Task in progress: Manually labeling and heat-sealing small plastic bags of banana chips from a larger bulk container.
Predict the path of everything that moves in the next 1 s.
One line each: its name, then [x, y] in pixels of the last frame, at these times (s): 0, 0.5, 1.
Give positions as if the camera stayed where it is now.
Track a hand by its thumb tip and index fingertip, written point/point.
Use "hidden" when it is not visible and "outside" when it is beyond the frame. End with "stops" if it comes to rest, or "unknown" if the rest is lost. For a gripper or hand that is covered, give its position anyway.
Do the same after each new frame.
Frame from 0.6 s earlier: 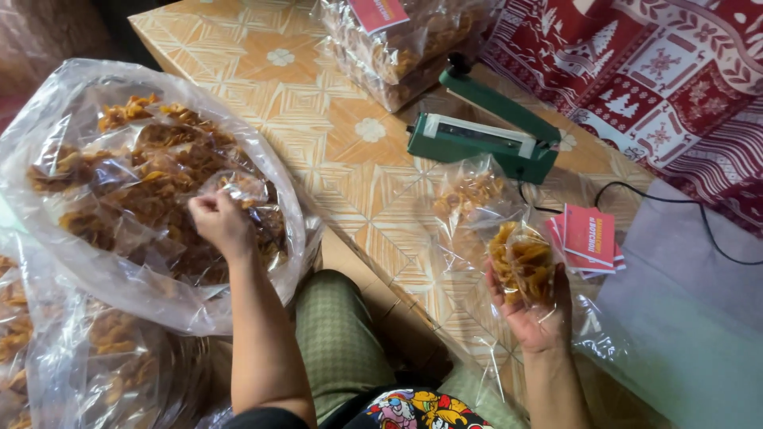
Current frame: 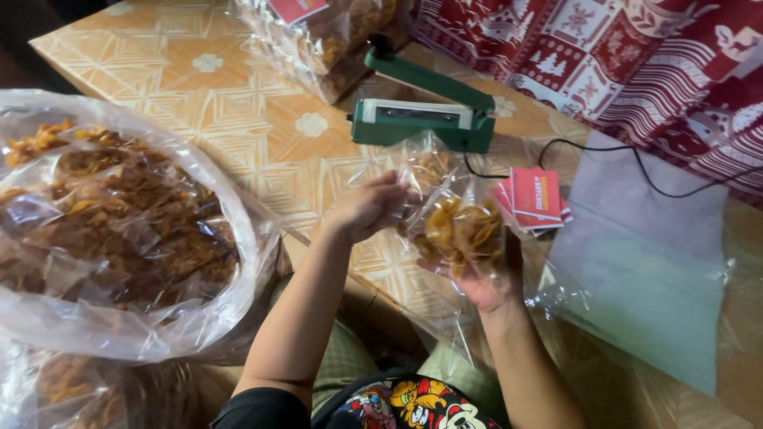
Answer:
small clear bags of banana chips: [463, 232] [505, 242] [686, 299]
left hand: [402, 183]/[397, 183] [496, 231]/[470, 190] [528, 367]/[542, 320]
right hand: [490, 219]/[470, 214] [538, 232]/[510, 232] [701, 327]/[676, 257]

